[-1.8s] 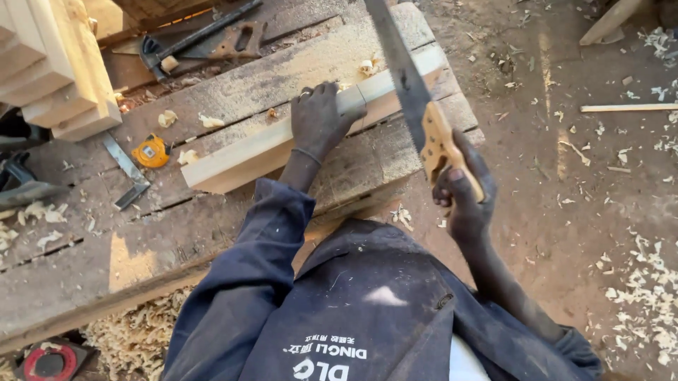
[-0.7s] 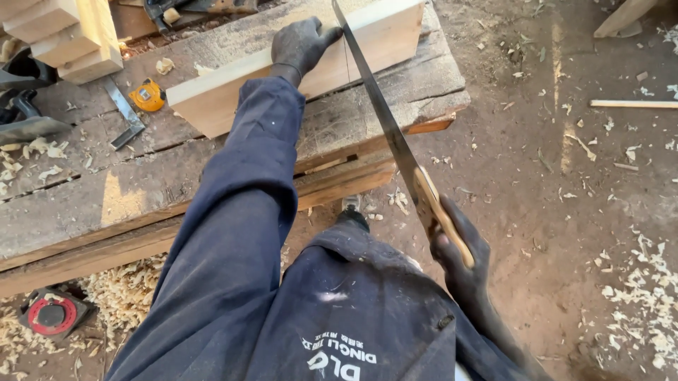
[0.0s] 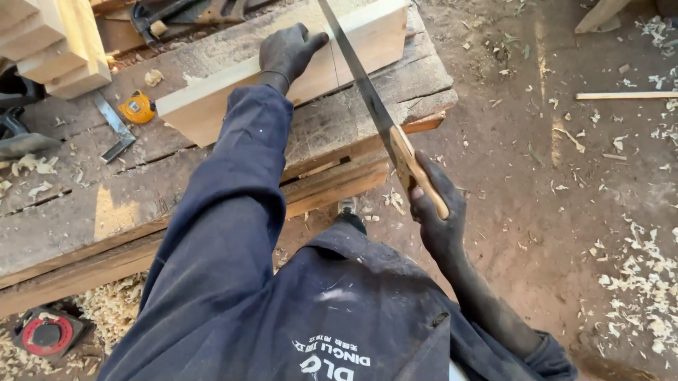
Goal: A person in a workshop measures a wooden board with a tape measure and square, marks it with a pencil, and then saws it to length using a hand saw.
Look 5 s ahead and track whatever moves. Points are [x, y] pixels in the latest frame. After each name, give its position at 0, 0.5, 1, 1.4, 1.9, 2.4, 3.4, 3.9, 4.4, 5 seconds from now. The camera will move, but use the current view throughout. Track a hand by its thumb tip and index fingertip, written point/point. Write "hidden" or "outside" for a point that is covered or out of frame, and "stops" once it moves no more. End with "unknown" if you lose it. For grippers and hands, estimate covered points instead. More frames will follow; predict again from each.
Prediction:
hand saw with wooden handle: [380, 113] [382, 143] [383, 153] [366, 115] [354, 89] [373, 131] [345, 65] [338, 55] [337, 44] [337, 38]
left hand: [324, 32]/[303, 49] [325, 32]/[300, 50] [328, 33]/[301, 52] [324, 37]/[299, 51] [328, 30]/[299, 51] [320, 65]/[295, 32] [319, 65]/[298, 49] stops
right hand: [417, 187]/[420, 157] [427, 228]/[428, 195] [430, 241]/[431, 210] [403, 188]/[406, 159] [389, 161]/[390, 133] [416, 213]/[416, 185] [387, 129]/[387, 100] [371, 113]/[371, 86] [369, 103]/[369, 102] [367, 93]/[357, 57]

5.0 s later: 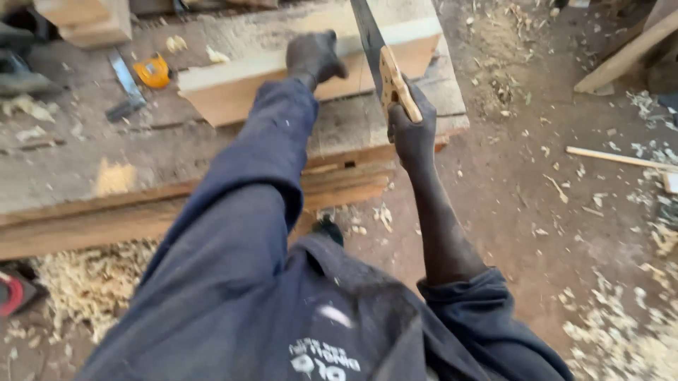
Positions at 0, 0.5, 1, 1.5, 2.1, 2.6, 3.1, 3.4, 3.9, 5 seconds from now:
hand saw with wooden handle: [377, 53] [391, 104] [410, 161] [406, 144] [400, 132] [395, 118] [409, 162] [378, 59] [376, 63] [390, 101]
right hand: [395, 109]/[392, 75] [419, 177]/[420, 177] [441, 263]/[435, 241] [437, 234]/[434, 231] [427, 218]/[428, 184] [422, 186]/[422, 198] [438, 266]/[436, 243] [402, 129]/[396, 100] [397, 110]/[396, 80] [421, 166]/[416, 161]

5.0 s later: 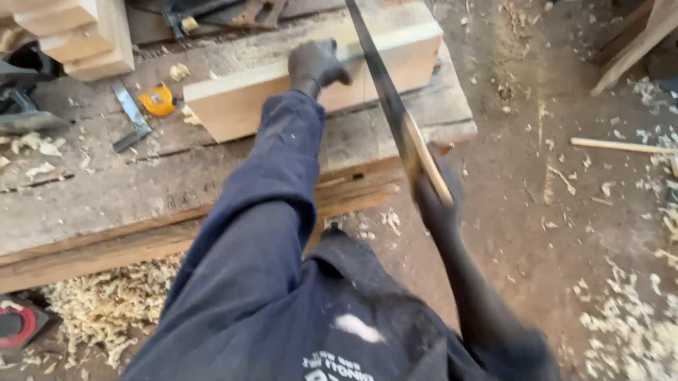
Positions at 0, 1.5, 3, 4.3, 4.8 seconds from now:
hand saw with wooden handle: [392, 108] [389, 100] [398, 109] [383, 73] [401, 109]
right hand: [425, 173]/[420, 168] [420, 164]/[419, 182] [431, 178]/[429, 181] [410, 116]/[408, 100] [434, 185]/[431, 179]

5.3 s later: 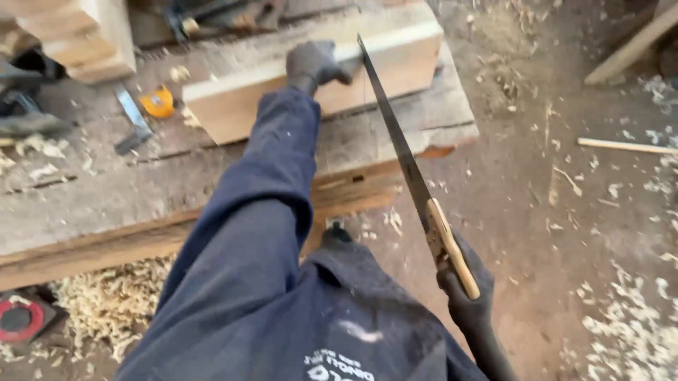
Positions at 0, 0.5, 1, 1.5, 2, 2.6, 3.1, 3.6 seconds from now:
hand saw with wooden handle: [412, 174] [400, 133] [383, 84] [373, 52] [384, 81] [400, 113] [410, 155] [401, 117]
left hand: [350, 82]/[333, 60] [351, 75]/[332, 53] [352, 89]/[335, 69] [352, 93]/[337, 73] [356, 87]/[340, 67] [363, 81]/[345, 62] [355, 84]/[340, 60] [356, 80]/[342, 56]
right hand: [446, 270]/[449, 233] [431, 214]/[438, 191] [408, 149]/[408, 120] [393, 100]/[394, 77] [417, 137]/[425, 157] [433, 185]/[427, 170] [447, 243]/[440, 226] [432, 192]/[429, 193]

